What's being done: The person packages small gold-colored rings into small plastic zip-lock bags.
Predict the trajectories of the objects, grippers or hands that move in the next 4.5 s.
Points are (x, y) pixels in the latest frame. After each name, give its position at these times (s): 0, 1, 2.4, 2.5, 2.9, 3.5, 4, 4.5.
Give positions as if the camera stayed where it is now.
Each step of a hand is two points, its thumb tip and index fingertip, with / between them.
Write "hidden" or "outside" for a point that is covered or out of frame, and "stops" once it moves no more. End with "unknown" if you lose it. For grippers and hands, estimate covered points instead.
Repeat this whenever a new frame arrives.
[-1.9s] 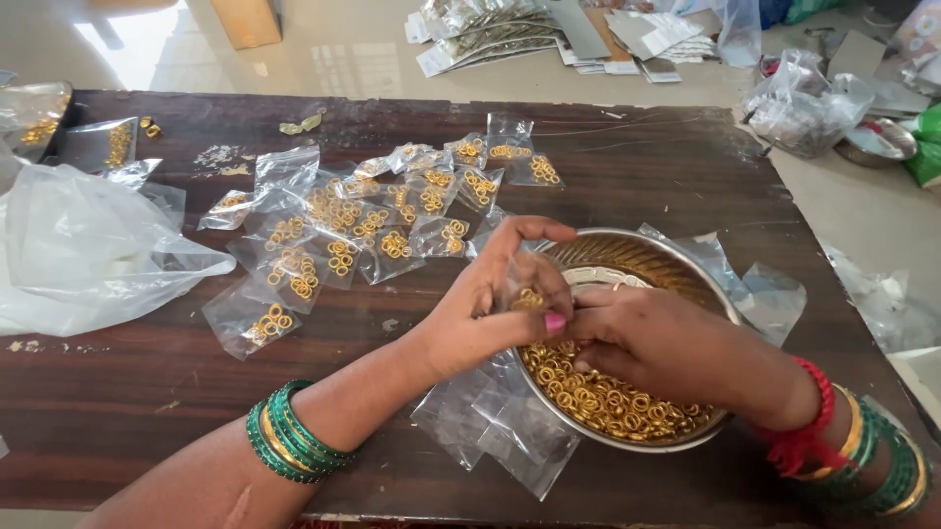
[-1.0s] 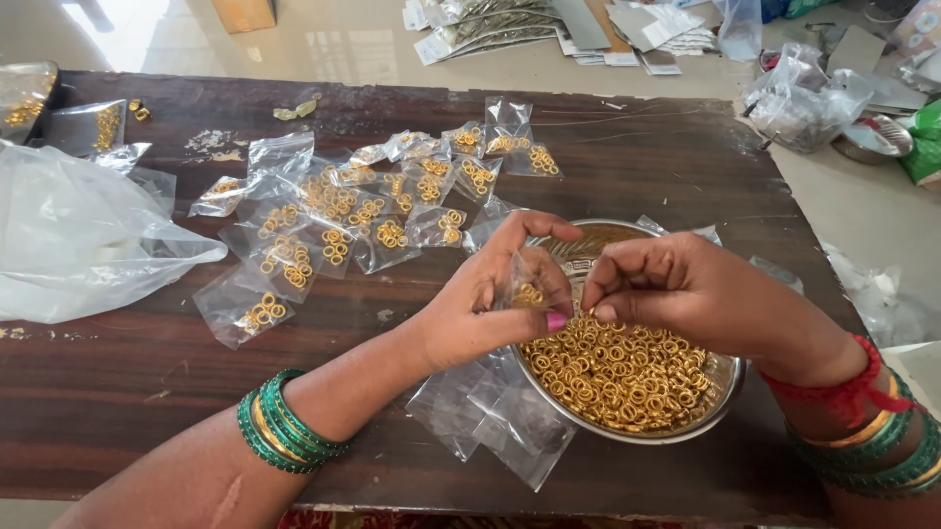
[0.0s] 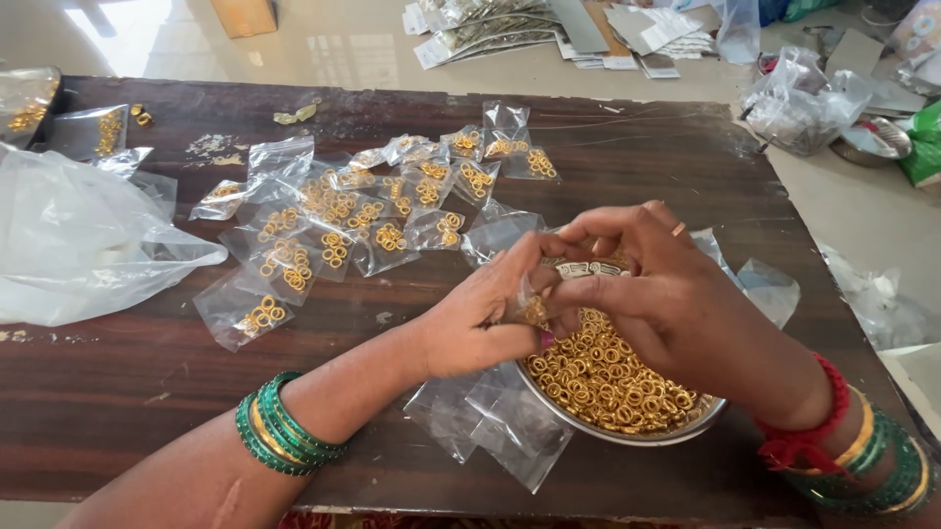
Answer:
small clear zip-lock bag: (534, 301) (602, 205) (524, 175) stops
small clear zip-lock bag: hidden hidden hidden hidden (466, 411) (560, 262) (555, 300) (548, 312)
left hand: (536, 340)/(572, 256) (562, 316)/(548, 267) (465, 202)/(479, 200) (461, 202)/(477, 200) (479, 229)/(485, 225) (531, 272)/(522, 272) (554, 300)/(544, 286) (549, 299)/(532, 294)
right hand: (593, 302)/(558, 291) (644, 191)/(630, 192) (485, 498)/(492, 469) (488, 474)/(487, 460) (493, 436)/(474, 414) (623, 227)/(592, 233) (583, 277)/(560, 239) (567, 319)/(556, 293)

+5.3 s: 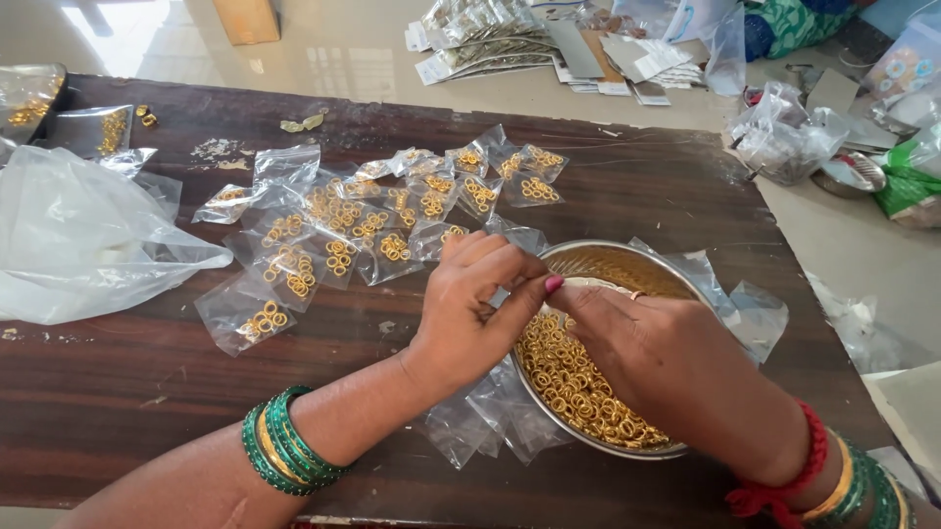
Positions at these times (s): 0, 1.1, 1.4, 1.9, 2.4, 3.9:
small clear zip-lock bag: (553, 301) (548, 320) (555, 333) (535, 311) (538, 310) (534, 301)
left hand: (549, 281)/(537, 283) (571, 365)/(600, 256) (579, 377)/(604, 259) (567, 334)/(576, 254) (564, 336)/(578, 249) (565, 328)/(562, 237)
right hand: (575, 337)/(559, 293) (593, 343)/(560, 326) (594, 353)/(575, 337) (627, 279)/(631, 274) (586, 357)/(574, 338) (591, 322)/(567, 301)

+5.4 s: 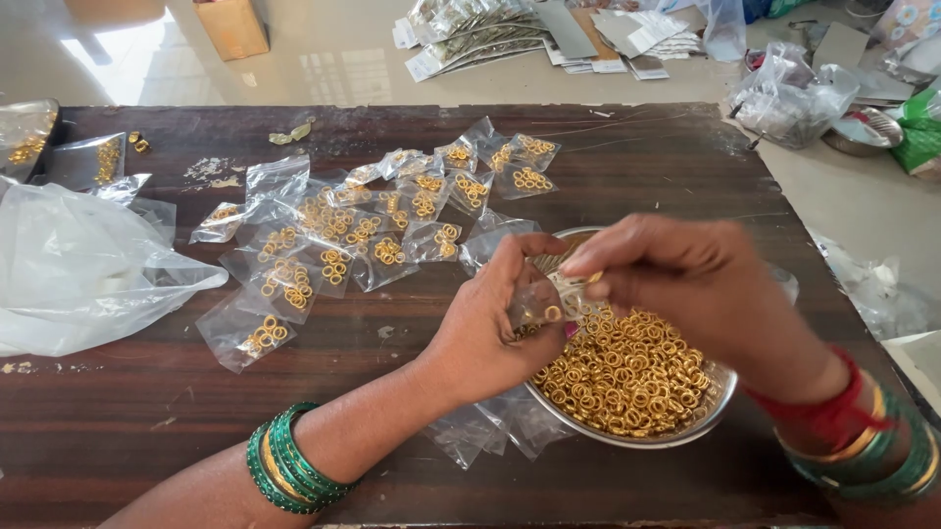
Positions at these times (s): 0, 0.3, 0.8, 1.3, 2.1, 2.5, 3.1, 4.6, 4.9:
small clear zip-lock bag: (538, 301) (532, 304) (531, 303) (519, 289) (522, 293) (530, 300) (520, 293) (523, 298) (524, 300)
pinch of small gold rings: (593, 276) (589, 249) hidden hidden hidden hidden hidden hidden hidden
left hand: (556, 329)/(554, 247) (560, 329)/(557, 244) (562, 324)/(554, 247) (552, 314)/(537, 227) (553, 315)/(540, 232) (556, 327)/(547, 238) (550, 316)/(540, 232) (553, 320)/(545, 237) (554, 321)/(546, 238)
right hand: (604, 287)/(580, 268) (618, 254)/(597, 233) (590, 307)/(551, 269) (582, 344)/(568, 327) (598, 318)/(579, 300) (581, 300)/(555, 273) (570, 343)/(571, 330) (594, 335)/(587, 325) (605, 282)/(595, 275)

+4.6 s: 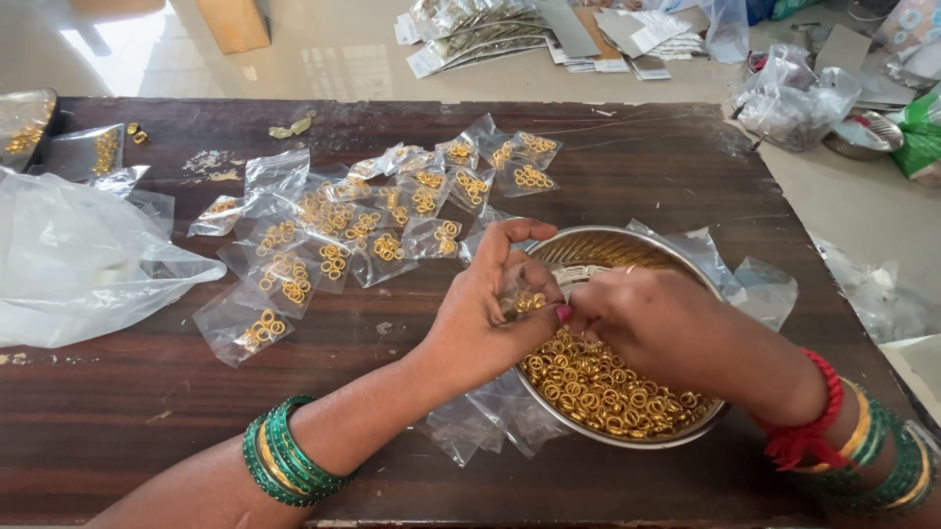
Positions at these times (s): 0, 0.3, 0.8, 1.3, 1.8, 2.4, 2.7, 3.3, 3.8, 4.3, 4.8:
small clear zip-lock bag: (523, 294) (525, 295) (530, 299) (568, 293) (552, 321) (346, 150) (352, 158) (338, 161) stops
small clear zip-lock bag: hidden hidden hidden hidden (510, 243) (510, 243) (510, 243) (517, 250) (538, 241) (572, 283) (566, 298)
left hand: (553, 316)/(546, 233) (554, 317)/(547, 234) (562, 324)/(555, 241) (552, 290)/(544, 274) (543, 277)/(546, 269) (330, 151)/(327, 152) (350, 182)/(358, 154) (485, 270)/(489, 263) (523, 270)/(487, 263) (545, 284)/(534, 284) (558, 321)/(513, 309)
right hand: (594, 331)/(587, 322) (606, 279)/(596, 272) (610, 289)/(555, 288) (601, 296)/(600, 282) (576, 317)/(572, 266) (583, 305)/(577, 290) (583, 302)/(578, 288) (576, 311)/(572, 292) (575, 309)/(570, 280) (592, 282)/(596, 211) (583, 320)/(565, 281)

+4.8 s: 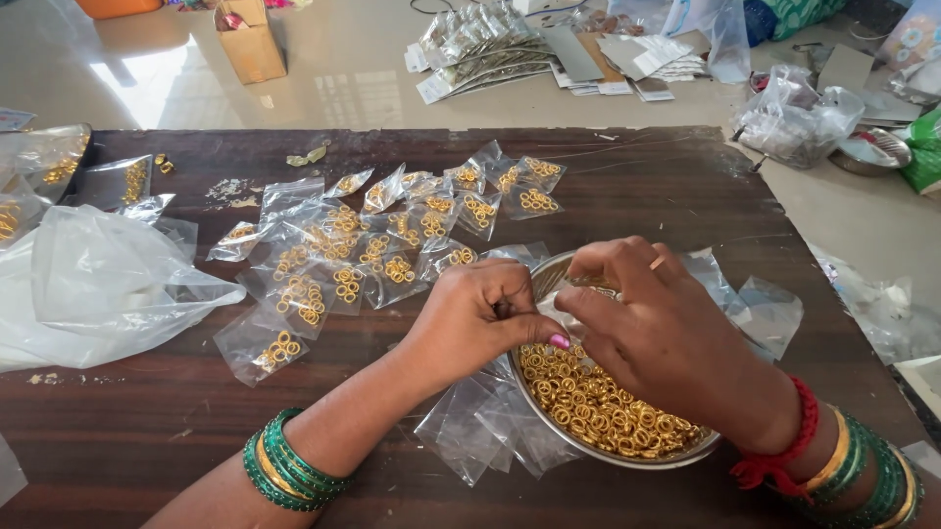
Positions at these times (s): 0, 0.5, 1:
left hand: (558, 332)/(514, 321) (559, 337)/(511, 322) (546, 305)/(540, 300)
right hand: (581, 331)/(562, 293) (578, 333)/(564, 301) (586, 365)/(565, 345)

